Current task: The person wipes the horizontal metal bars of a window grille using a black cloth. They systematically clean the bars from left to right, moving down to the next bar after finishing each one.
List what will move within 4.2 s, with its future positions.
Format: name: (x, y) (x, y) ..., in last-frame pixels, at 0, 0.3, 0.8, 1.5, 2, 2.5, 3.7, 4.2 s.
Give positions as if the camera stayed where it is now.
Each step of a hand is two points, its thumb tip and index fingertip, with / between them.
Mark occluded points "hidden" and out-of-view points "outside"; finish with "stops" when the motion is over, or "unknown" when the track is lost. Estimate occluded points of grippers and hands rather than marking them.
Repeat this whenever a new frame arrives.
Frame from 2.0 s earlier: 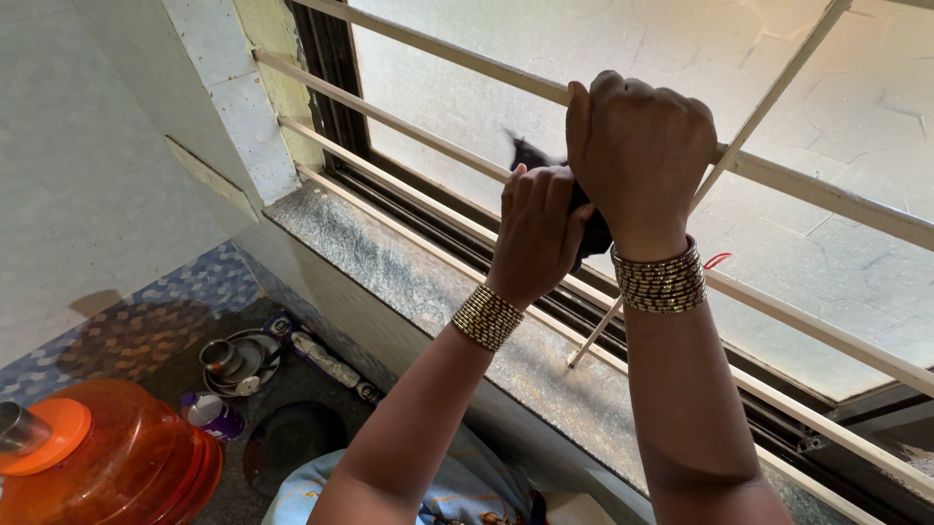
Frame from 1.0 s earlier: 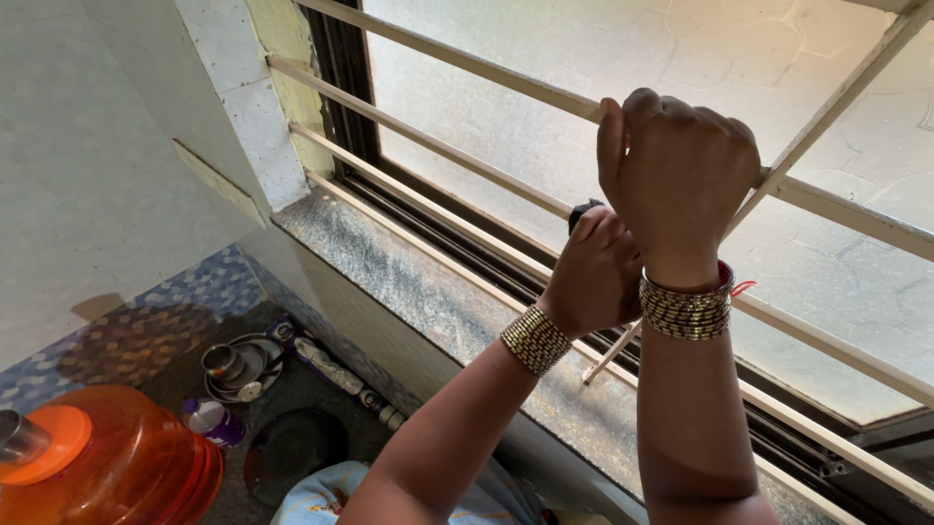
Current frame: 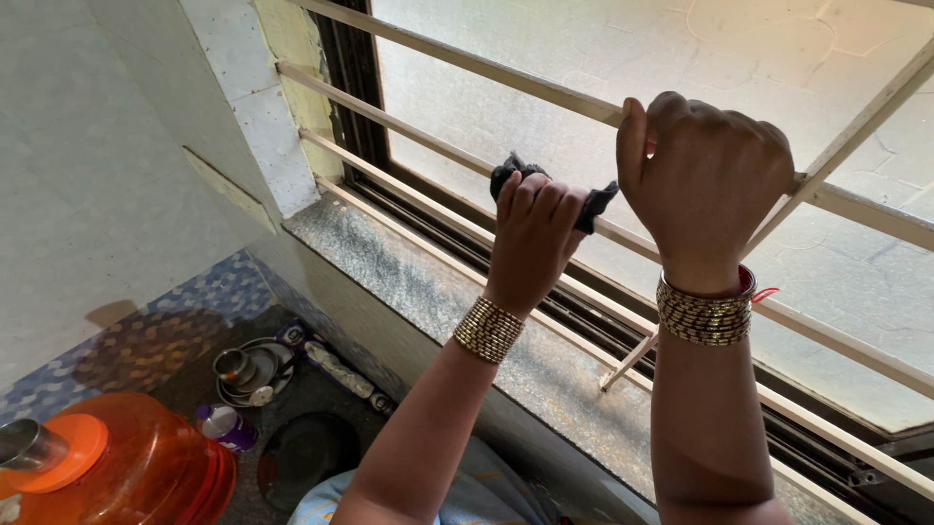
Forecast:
black cloth: (552, 190) (567, 195) (494, 160) (477, 146) (471, 152) (451, 137) (351, 92) (316, 77)
left hand: (597, 217)/(580, 197) (615, 238)/(599, 202) (516, 177)/(518, 160) (506, 174)/(501, 160) (468, 143)/(458, 156) (473, 144)/(468, 159) (345, 84)/(346, 104) (310, 64)/(310, 83)
right hand: (646, 98)/(670, 163) (641, 91)/(667, 152) (653, 105)/(674, 164) (643, 92)/(665, 161) (640, 107)/(668, 164) (642, 111)/(666, 149) (648, 120)/(665, 148) (654, 121)/(668, 145)

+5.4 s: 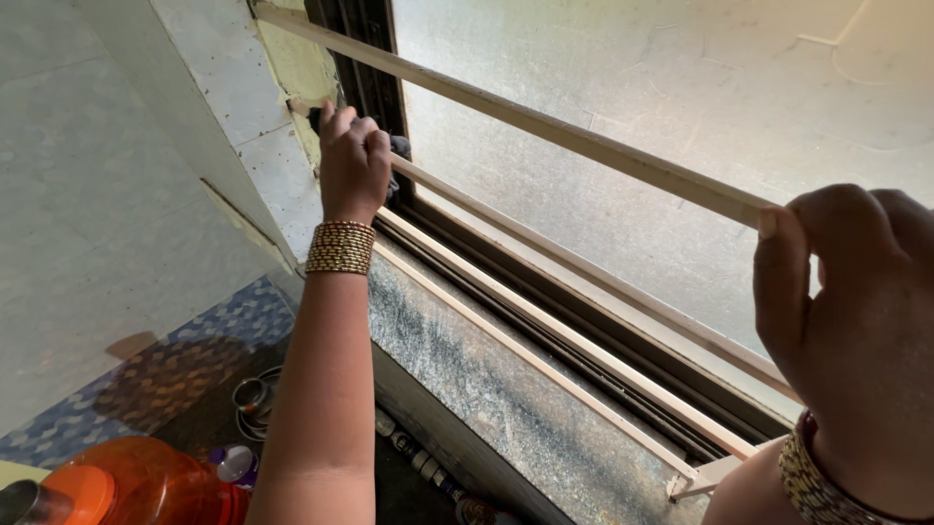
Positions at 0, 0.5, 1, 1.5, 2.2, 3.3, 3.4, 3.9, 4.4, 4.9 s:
black cloth: (362, 137) (326, 115) (358, 133) (427, 162) (571, 233) (509, 206) (534, 221) (636, 284) (739, 366) (859, 401)
left hand: (374, 129)/(376, 142) (343, 110)/(349, 125) (371, 125)/(378, 139) (449, 163)/(450, 171) (616, 258)/(598, 237) (533, 212)/(527, 214) (560, 229)/(554, 230) (727, 331)/(701, 309) (779, 401)/(782, 366) (843, 388)/(862, 350)
right hand: (778, 205)/(798, 241) (775, 214)/(792, 245) (777, 194)/(798, 259) (782, 185)/(796, 272) (771, 176)/(808, 267) (762, 182)/(795, 261) (761, 181)/(797, 258) (765, 207)/(796, 229) outside outside

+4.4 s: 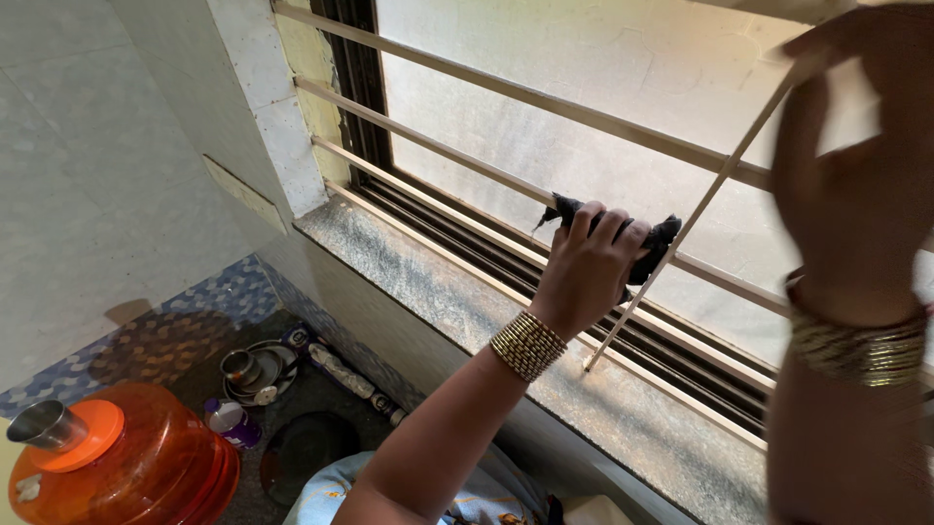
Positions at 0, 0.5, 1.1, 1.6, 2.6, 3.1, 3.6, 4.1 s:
black cloth: (616, 232) (661, 211) (660, 126) (585, 87) (617, 111) (541, 76) (489, 64) (427, 40)
left hand: (640, 251)/(642, 228) (652, 204)/(660, 180) (700, 164)/(701, 140) (619, 107)/(610, 96) (649, 136)/(628, 125) (576, 98)/(561, 104) (512, 74)/(491, 90) (447, 38)/(438, 59)
right hand: (821, 72)/(800, 64) (900, 29)/(872, 25) (854, 56)/(854, 23) (856, 52)/(846, 26) (817, 67)/(863, 19) (828, 52)/(855, 23) (826, 62)/(857, 14) (826, 57)/(848, 17)

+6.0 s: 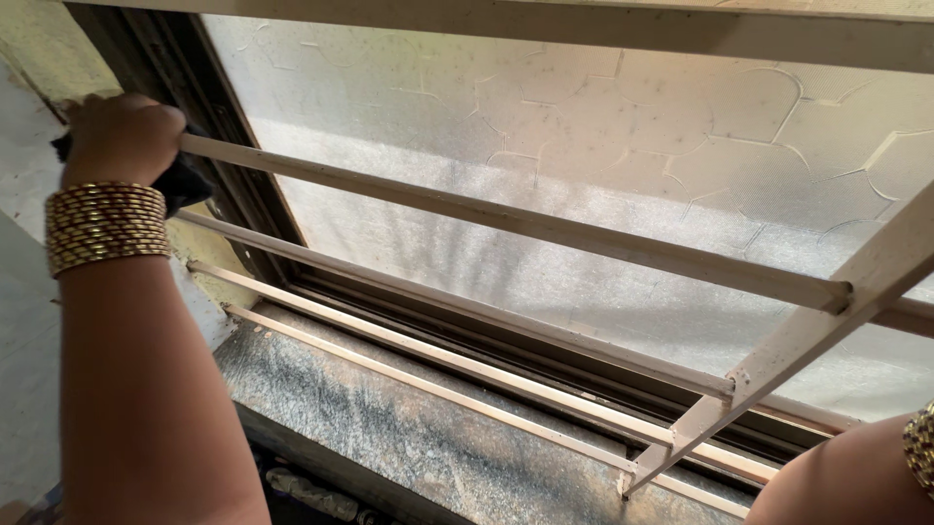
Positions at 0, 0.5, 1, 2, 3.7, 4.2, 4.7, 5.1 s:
black cloth: (139, 160) (122, 145) (147, 160) (362, 219) hidden hidden hidden (860, 35)
left hand: (163, 130)/(157, 143) (144, 133)/(156, 139) (150, 113)/(195, 138) (404, 165)/(416, 189) unknown

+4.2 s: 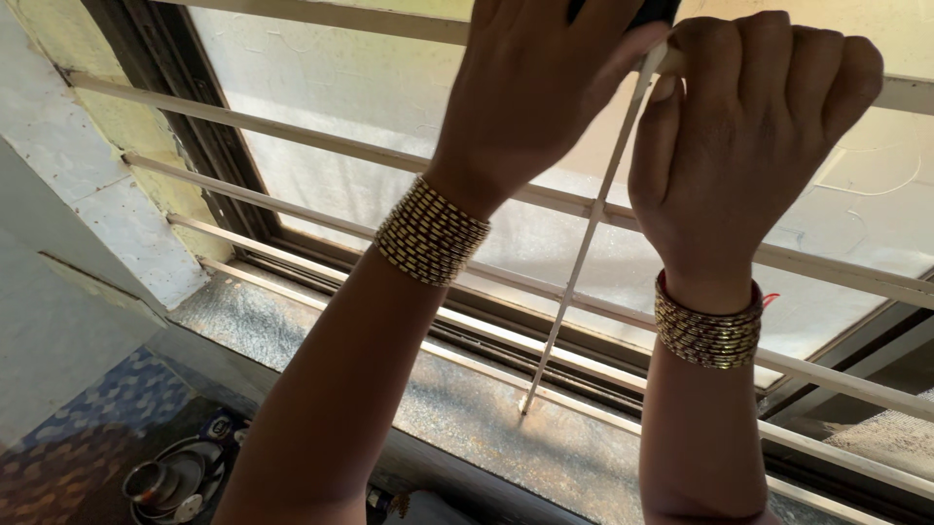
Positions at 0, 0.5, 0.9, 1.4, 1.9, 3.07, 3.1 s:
black cloth: hidden hidden (499, 22) (502, 46) (530, 43) (442, 33) (438, 34)
right hand: (686, 87)/(691, 71) (699, 74)/(695, 68) (697, 75)/(693, 69) (701, 76)/(702, 73) (703, 77)/(694, 78) (711, 95)/(691, 80) (710, 97)/(688, 80)

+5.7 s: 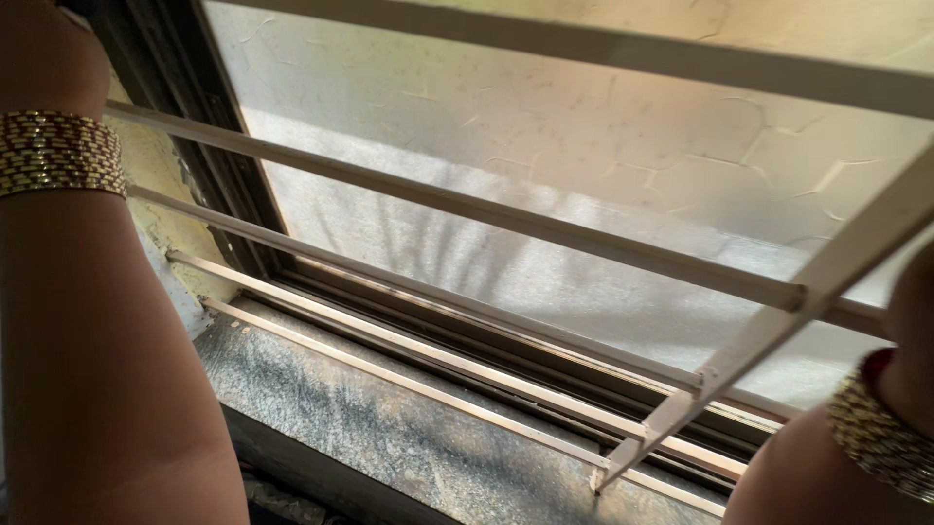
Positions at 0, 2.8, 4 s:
black cloth: hidden (823, 132) (798, 166)
left hand: (72, 32)/outside outside (635, 412)/(571, 417)
right hand: outside/(889, 160) outside outside

